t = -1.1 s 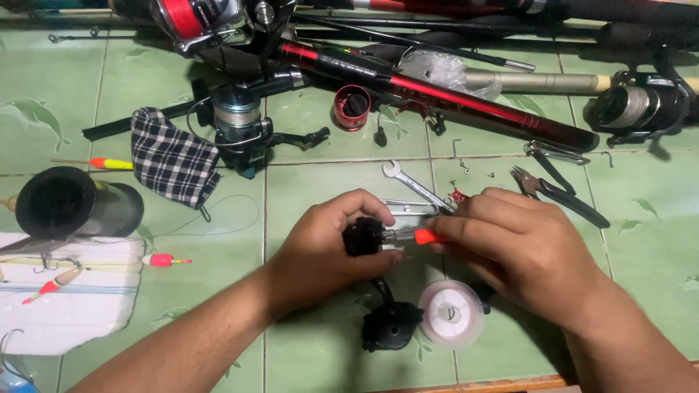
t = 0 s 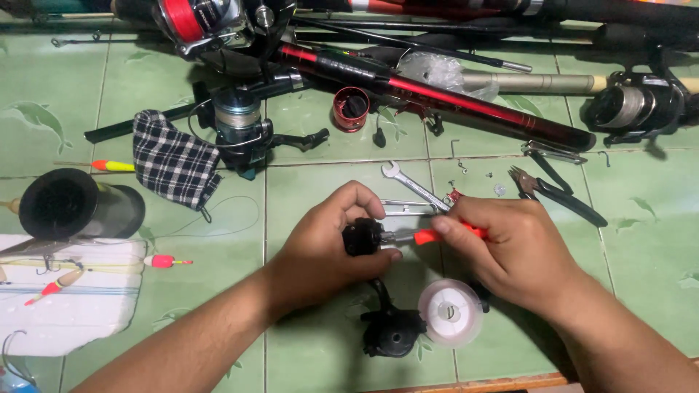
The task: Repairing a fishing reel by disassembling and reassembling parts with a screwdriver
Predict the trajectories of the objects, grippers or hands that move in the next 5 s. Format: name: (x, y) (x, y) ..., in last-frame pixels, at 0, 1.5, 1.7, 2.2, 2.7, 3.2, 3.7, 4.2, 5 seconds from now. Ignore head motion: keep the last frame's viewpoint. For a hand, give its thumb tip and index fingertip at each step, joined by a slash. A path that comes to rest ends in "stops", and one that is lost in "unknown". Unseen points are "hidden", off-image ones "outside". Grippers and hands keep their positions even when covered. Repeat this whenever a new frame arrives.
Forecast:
orange-handled screwdriver: (428, 236) (421, 242) (426, 237) (424, 243) (428, 245) (422, 247) (422, 240) (420, 251) (522, 161)
black fishing reel body: (363, 237) (352, 245) (347, 238) (346, 238) (359, 247) (353, 247) (343, 241) (340, 241) (357, 207)
left hand: (389, 261)/(382, 225) (358, 215)/(359, 189) (370, 227)/(362, 185) (366, 226)/(359, 189) (360, 213)/(367, 196) (357, 218)/(360, 192) (368, 233)/(353, 184) (360, 226)/(356, 186) (363, 231)/(369, 169)
right hand: (437, 224)/(444, 241) (427, 253)/(414, 251) (429, 244)/(421, 264) (431, 250)/(423, 257) (447, 258)/(433, 244) (438, 266)/(430, 244) (429, 238)/(416, 247) (420, 257)/(421, 265) (538, 174)/(514, 165)

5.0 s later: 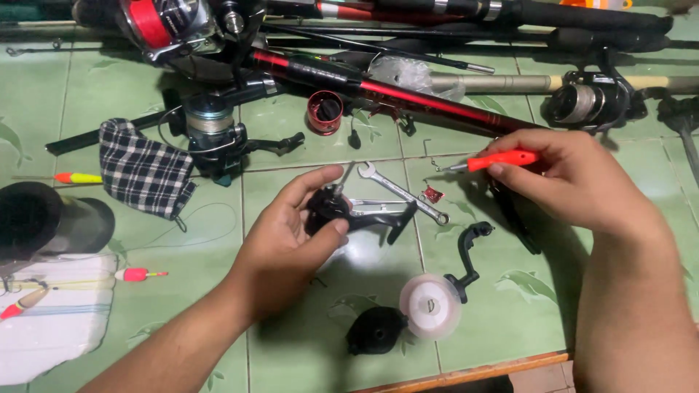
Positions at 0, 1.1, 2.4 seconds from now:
orange-handled screwdriver: (488, 162) (476, 165) (417, 226)
black fishing reel body: (333, 211) (331, 225) (313, 238)
small silver screw: hidden (434, 177) (352, 233)
left hand: (339, 233)/(344, 172) (341, 252)/(347, 208) (354, 249)/(349, 237)
right hand: (503, 173)/(481, 166) (488, 176)/(469, 167) (424, 239)/(416, 219)

